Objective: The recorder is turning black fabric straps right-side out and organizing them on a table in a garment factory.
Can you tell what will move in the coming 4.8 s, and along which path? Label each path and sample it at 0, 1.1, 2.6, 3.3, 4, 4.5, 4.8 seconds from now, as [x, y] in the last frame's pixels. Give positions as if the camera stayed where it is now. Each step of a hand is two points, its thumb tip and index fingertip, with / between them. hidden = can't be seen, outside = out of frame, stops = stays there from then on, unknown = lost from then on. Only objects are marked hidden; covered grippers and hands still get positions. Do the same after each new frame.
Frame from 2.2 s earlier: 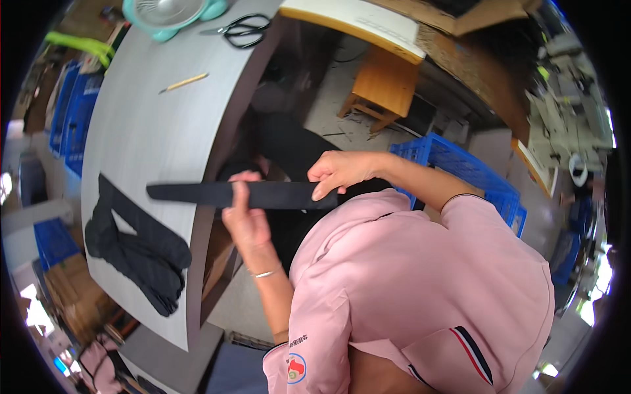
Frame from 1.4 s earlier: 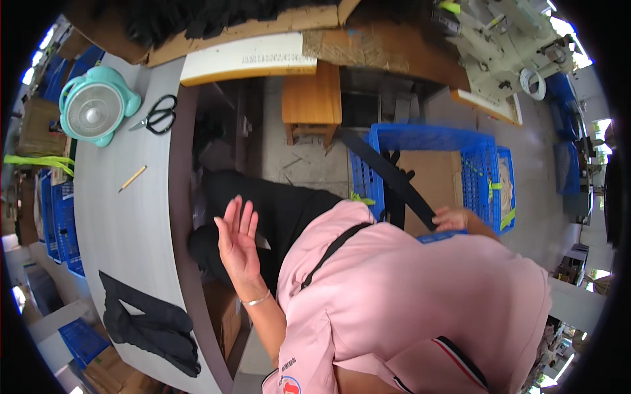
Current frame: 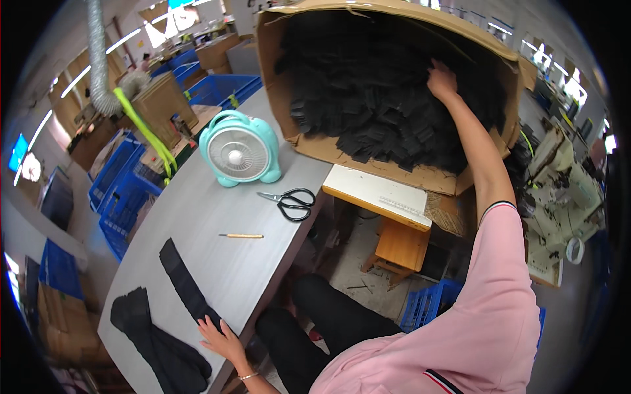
gray foam strip: hidden hidden [300, 325] [302, 320] [316, 281] [315, 283] [327, 289]
black fabric sleeve: [187, 284] hidden [196, 302] [196, 302] [198, 295] [207, 287] [200, 294]
left hand: [222, 321]/[207, 316] [214, 319]/[199, 317] [267, 315]/[267, 315] [287, 305]/[277, 309] [231, 339]/[223, 333] [227, 313]/[225, 307] [242, 320]/[240, 317]
right hand: [434, 76]/[432, 69] [413, 81]/[413, 71] [366, 293]/[364, 285] [306, 293]/[300, 275] [249, 291]/[252, 283] [250, 294]/[254, 287] [268, 297]/[260, 285]

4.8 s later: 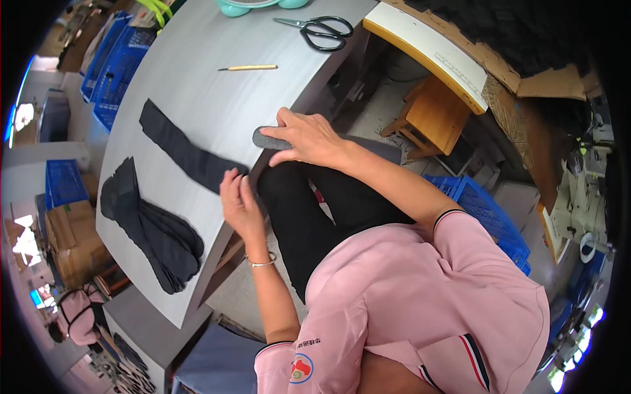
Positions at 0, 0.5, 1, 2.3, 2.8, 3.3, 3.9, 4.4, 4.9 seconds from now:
gray foam strip: [353, 146] [270, 134] [284, 177] [282, 202] [284, 206] [334, 177] [298, 210] [295, 211] [337, 164]
black fabric sleeve: [187, 152] [168, 163] [198, 157] [204, 175] [203, 181] [210, 183] [210, 181] [212, 181] [220, 176]
left hand: [241, 181]/[238, 177] [211, 165]/[207, 159] [243, 179]/[246, 174] [265, 209]/[257, 197] [259, 210]/[265, 200] [279, 214]/[282, 209] [274, 210]/[276, 206] [269, 209]/[272, 206] [277, 215]/[278, 211]
right hand: [276, 150]/[267, 133] [285, 143]/[274, 129] [279, 175]/[265, 154] [265, 201]/[269, 191] [273, 209]/[272, 197] [281, 220]/[284, 185] [277, 217]/[287, 208] [278, 215]/[287, 206] [286, 217]/[292, 204]

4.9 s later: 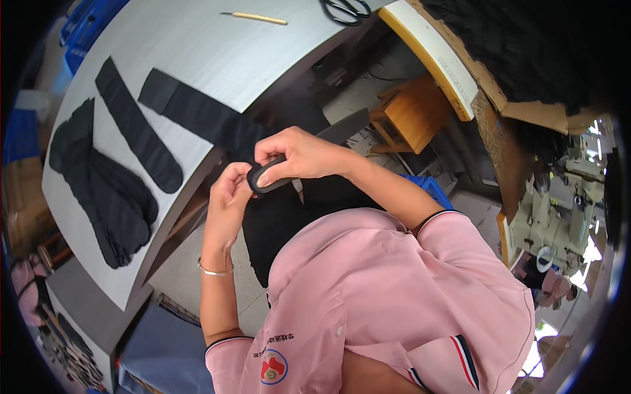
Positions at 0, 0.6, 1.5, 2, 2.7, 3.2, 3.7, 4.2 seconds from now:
gray foam strip: [333, 133] [336, 144] [306, 161] [301, 168] [296, 176] [296, 176] [292, 172] [302, 166]
left hand: [255, 178]/[256, 173] [256, 162]/[254, 161] [265, 160]/[268, 160] [268, 158]/[273, 155] [278, 145]/[284, 144] [269, 139]/[279, 137] [263, 140]/[278, 133] [270, 140]/[281, 134]
right hand: [265, 182]/[274, 168] [270, 157]/[273, 145] [280, 143]/[278, 135] [282, 147]/[284, 141] [279, 148]/[283, 136] [276, 141]/[284, 136] [277, 150]/[285, 125] [303, 180]/[283, 154]

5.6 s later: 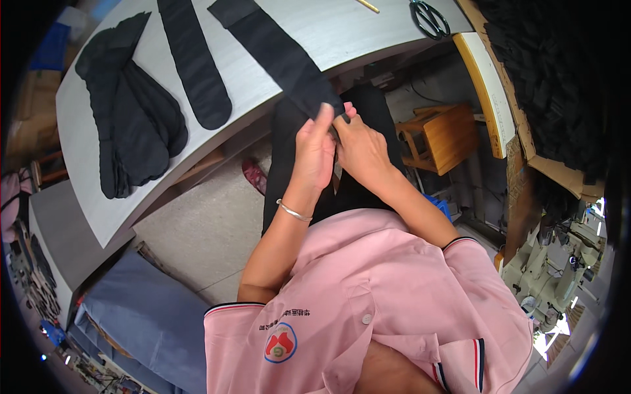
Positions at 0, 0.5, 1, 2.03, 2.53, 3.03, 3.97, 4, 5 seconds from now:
gray foam strip: [341, 126] [354, 139] [353, 141] [392, 165] [394, 167] [396, 162] [388, 175] [386, 170] [388, 163]
black fabric sleeve: [278, 57] [274, 65] [273, 71] [273, 57] [278, 60] [273, 59] [266, 76] [265, 76] [272, 74]
left hand: [326, 106]/[341, 103] [332, 105]/[340, 104] [323, 101]/[336, 99] [326, 97]/[341, 99] [318, 92]/[333, 96] [324, 92]/[339, 95] [308, 93]/[324, 91] stops
right hand: [340, 135]/[338, 125] [355, 150]/[344, 129] [352, 155]/[335, 130] [339, 130]/[325, 104] [333, 127]/[335, 129] [334, 115]/[326, 99] [339, 143]/[331, 122] [333, 138]/[329, 120] [330, 133]/[319, 110]

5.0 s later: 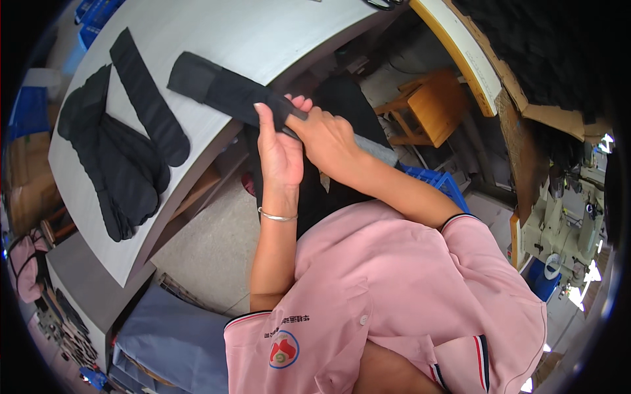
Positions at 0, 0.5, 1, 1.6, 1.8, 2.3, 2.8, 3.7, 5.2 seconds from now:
gray foam strip: [369, 150] [360, 142] [373, 162] [356, 143] [302, 124] [298, 113] [324, 155] [330, 171] [331, 170]
black fabric sleeve: [231, 94] [230, 85] [236, 101] [234, 84] [229, 93] [232, 84] [245, 85] [264, 83] [269, 86]
left hand: [269, 104]/[285, 97] [274, 99]/[289, 95] [278, 102]/[288, 99] [280, 98]/[295, 98] [271, 102]/[292, 98] [275, 100]/[286, 97] [283, 105]/[296, 102] [311, 122]/[323, 118] [249, 118]/[306, 99]
right hand: [303, 134]/[287, 115] [297, 123]/[288, 114] [324, 146]/[300, 122] [305, 128]/[286, 107] [316, 134]/[296, 116] [301, 131]/[291, 119] [309, 105]/[305, 84] [225, 37]/[240, 43] [224, 32]/[242, 39]

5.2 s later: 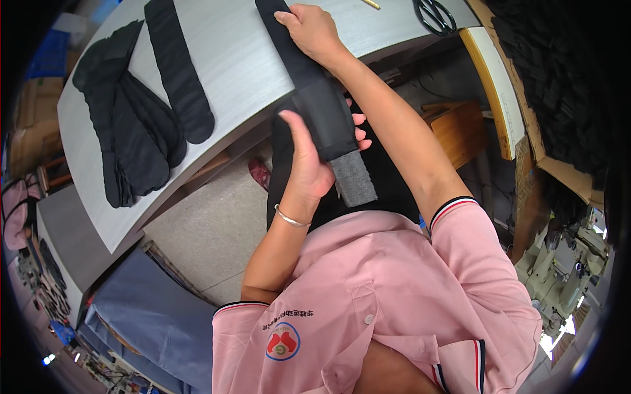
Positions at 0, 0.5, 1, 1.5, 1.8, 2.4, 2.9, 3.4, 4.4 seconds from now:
gray foam strip: [353, 179] [352, 178] [347, 176] [338, 186] [342, 175] [342, 171] hidden hidden hidden
black fabric sleeve: [310, 81] [306, 82] [306, 80] [306, 91] [305, 83] [307, 88] [302, 89] [300, 96] [287, 59]
left hand: [286, 110]/[345, 104] [295, 110]/[343, 106] [334, 107]/[345, 113] [339, 145]/[350, 144] [338, 120]/[347, 117] [334, 115]/[350, 114] [325, 119]/[344, 118] [317, 190]/[320, 176] [310, 140]/[303, 140]
right hand: [274, 14]/[290, 26] [275, 16]/[293, 28] [273, 17]/[289, 25] [272, 9]/[285, 17] [267, 5]/[280, 10] [266, 1]/[276, 6] outside outside [319, 132]/[328, 149]

